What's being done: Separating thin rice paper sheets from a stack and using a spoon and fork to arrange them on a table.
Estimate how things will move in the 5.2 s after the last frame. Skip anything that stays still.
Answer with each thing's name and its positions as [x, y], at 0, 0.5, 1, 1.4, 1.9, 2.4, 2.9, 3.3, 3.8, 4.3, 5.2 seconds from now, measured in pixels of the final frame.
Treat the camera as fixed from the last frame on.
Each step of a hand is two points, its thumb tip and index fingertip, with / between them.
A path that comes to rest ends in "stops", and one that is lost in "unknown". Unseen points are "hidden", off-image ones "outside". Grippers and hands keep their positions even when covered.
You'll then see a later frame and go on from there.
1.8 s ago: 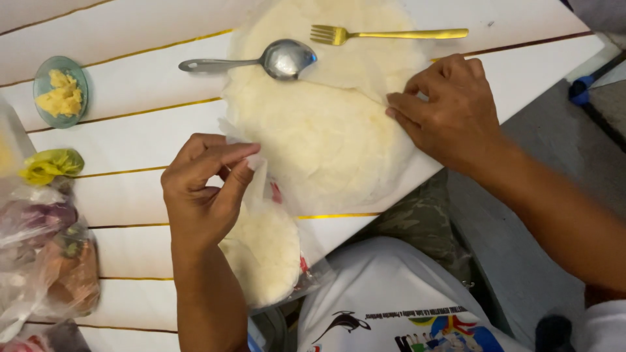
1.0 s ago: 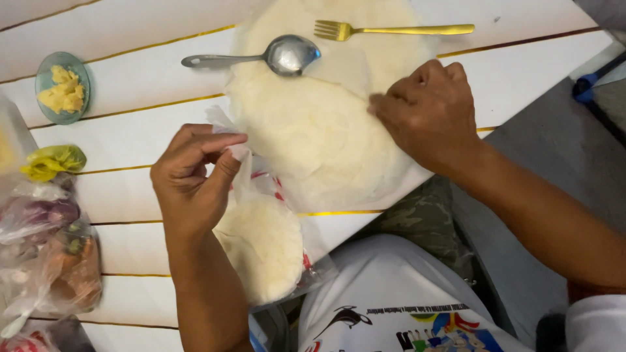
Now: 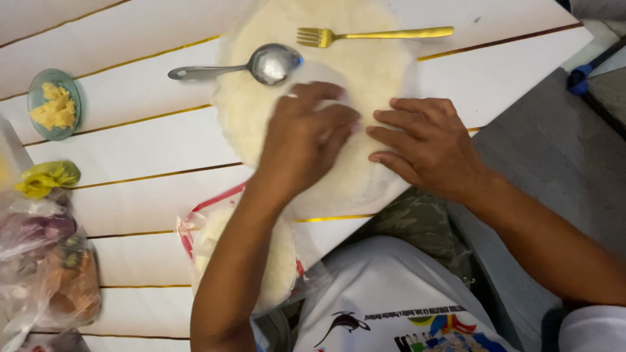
thin rice paper sheet: [323, 115] [346, 115] [338, 116] [353, 110] [360, 101] [368, 100] [369, 98] [377, 98] [384, 100] [382, 96] [368, 88]
left hand: [353, 123]/[357, 120] [384, 135]/[390, 130] [402, 160]/[406, 155] [394, 174]/[402, 146] [396, 175]/[399, 152] [328, 151]/[325, 125] [322, 104]/[310, 73] [356, 97]/[355, 60] [382, 146]/[379, 111] [338, 130]/[339, 128] [313, 83]/[316, 72]
right hand: [369, 153]/[371, 133] [403, 110]/[406, 87] [381, 109]/[389, 83] [405, 88]/[414, 78] [408, 79]/[417, 71] [415, 75]/[422, 68] [418, 77]/[427, 71] [417, 89]/[426, 75] [424, 77]/[433, 59] [431, 60]/[438, 49] [421, 72]/[415, 60]

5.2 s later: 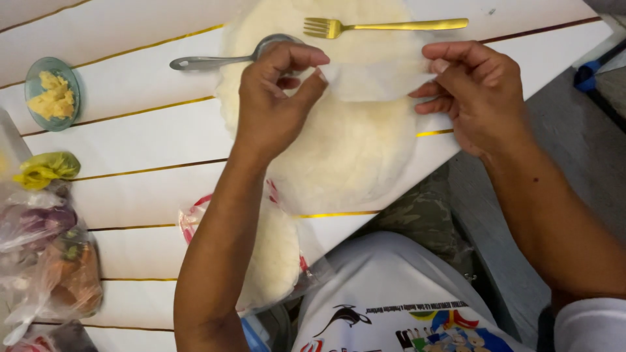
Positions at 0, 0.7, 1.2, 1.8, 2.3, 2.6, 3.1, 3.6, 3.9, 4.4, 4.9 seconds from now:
silver spoon: [248, 59] [248, 59] [248, 59] [248, 59] [253, 58] [242, 66] [352, 113] [366, 100] [364, 87] stops
thin rice paper sheet: [377, 81] [371, 111] [361, 108] [371, 101] [373, 100] [372, 99] [371, 99] [368, 91] stops
thin rice paper sheet: [260, 252] [260, 252] [260, 252] [260, 252] [260, 252] [260, 252] [260, 252] [260, 252] [260, 252] [260, 252] [200, 250]
left hand: [320, 76]/[324, 64] [324, 136]/[313, 106] [312, 112]/[310, 89] [266, 91]/[255, 67] [236, 68]/[235, 52] [220, 76]/[227, 75] [313, 113]/[325, 119] [338, 111]/[341, 104] [301, 114]/[305, 107] [230, 186]/[223, 164] [192, 302]/[177, 297]
right hand: [432, 65]/[426, 52] [409, 118]/[417, 98] [414, 113]/[418, 93] [427, 96]/[425, 83] [421, 96]/[422, 83] [422, 97]/[421, 82] [419, 101]/[426, 75] [427, 102]/[439, 67] [425, 100]/[439, 66] [467, 79]/[484, 68] unknown

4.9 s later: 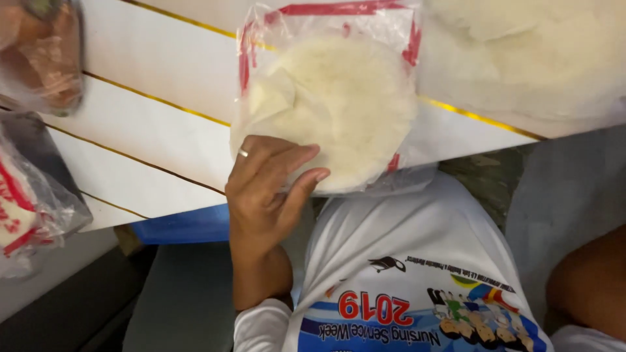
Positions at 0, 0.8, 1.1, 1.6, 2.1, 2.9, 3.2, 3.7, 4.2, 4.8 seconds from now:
thin rice paper sheet: [326, 112] [301, 145] [311, 145] [285, 157] [266, 189] [405, 211] [482, 139] outside outside outside
left hand: [324, 167]/[313, 151] [256, 182]/[233, 167] [260, 156]/[228, 136] [244, 128]/[242, 133] [224, 234]/[227, 220] [400, 272]/[394, 253] [527, 198]/[517, 199] [624, 67]/[624, 70] [599, 70]/[603, 63] outside

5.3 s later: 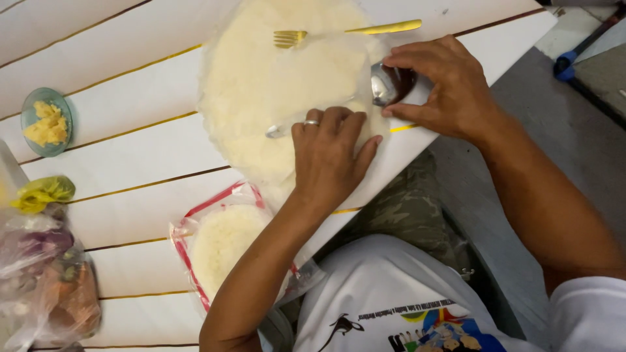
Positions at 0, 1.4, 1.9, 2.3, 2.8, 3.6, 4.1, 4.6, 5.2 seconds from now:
silver spoon: [352, 99] [406, 64] [407, 50] [406, 51] [374, 87] [340, 98] [417, 82] hidden hidden
left hand: [378, 136]/[362, 119] [356, 176]/[351, 177] [353, 178]/[350, 175] [373, 183]/[369, 152] [384, 197]/[378, 147] [379, 204]/[376, 154] [244, 275]/[215, 242] [210, 309]/[186, 298] [225, 317]/[210, 306]
right hand: [384, 115]/[386, 61] [422, 103]/[443, 39] [419, 90]/[450, 35] [418, 98]/[453, 37] [383, 125]/[399, 66] [351, 134]/[357, 77] [425, 105]/[436, 78] unknown

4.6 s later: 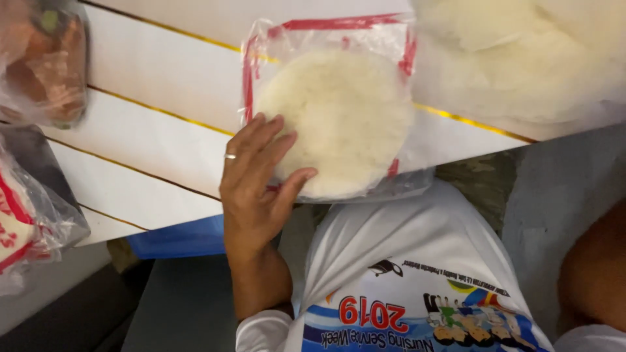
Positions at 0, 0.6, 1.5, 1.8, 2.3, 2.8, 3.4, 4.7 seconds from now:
thin rice paper sheet: [333, 122] [333, 122] [333, 122] [335, 127] [332, 139] [334, 141] [337, 147] [332, 141]
clear plastic wrapper bag with red border: [335, 108] [335, 108] [335, 108] [338, 117] [339, 125] stops
left hand: [314, 169]/[294, 139] [317, 187]/[303, 165] [316, 203]/[300, 186] [319, 212]/[305, 196] [347, 214]/[332, 195] [355, 211]/[344, 192] [358, 215]/[351, 197] [354, 214]/[350, 195]

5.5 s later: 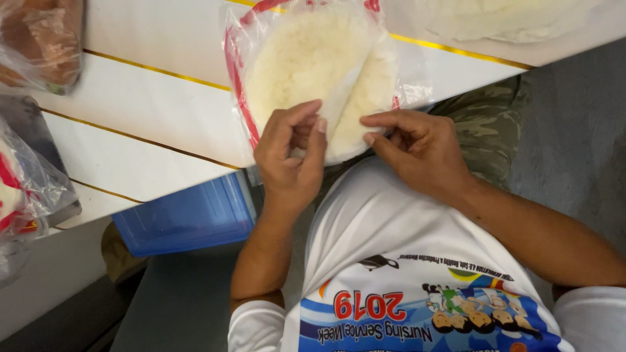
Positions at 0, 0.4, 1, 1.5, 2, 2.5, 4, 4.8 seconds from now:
thin rice paper sheet: [313, 78] [311, 79] [313, 84] [311, 86] [305, 85] [303, 81] [297, 81] [272, 82]
left hand: [321, 121]/[317, 100] [311, 127]/[298, 103] [346, 155]/[350, 147] [348, 155]/[338, 141] [350, 137]/[339, 109] [359, 144]/[325, 90] [290, 103]/[286, 91] [244, 85]/[236, 71]
right hand: [371, 137]/[366, 121] [371, 138]/[365, 116] [372, 133]/[368, 108] [374, 131]/[371, 106] [369, 132]/[366, 108] [362, 120]/[340, 108] [317, 137]/[315, 121] [311, 147]/[310, 133]

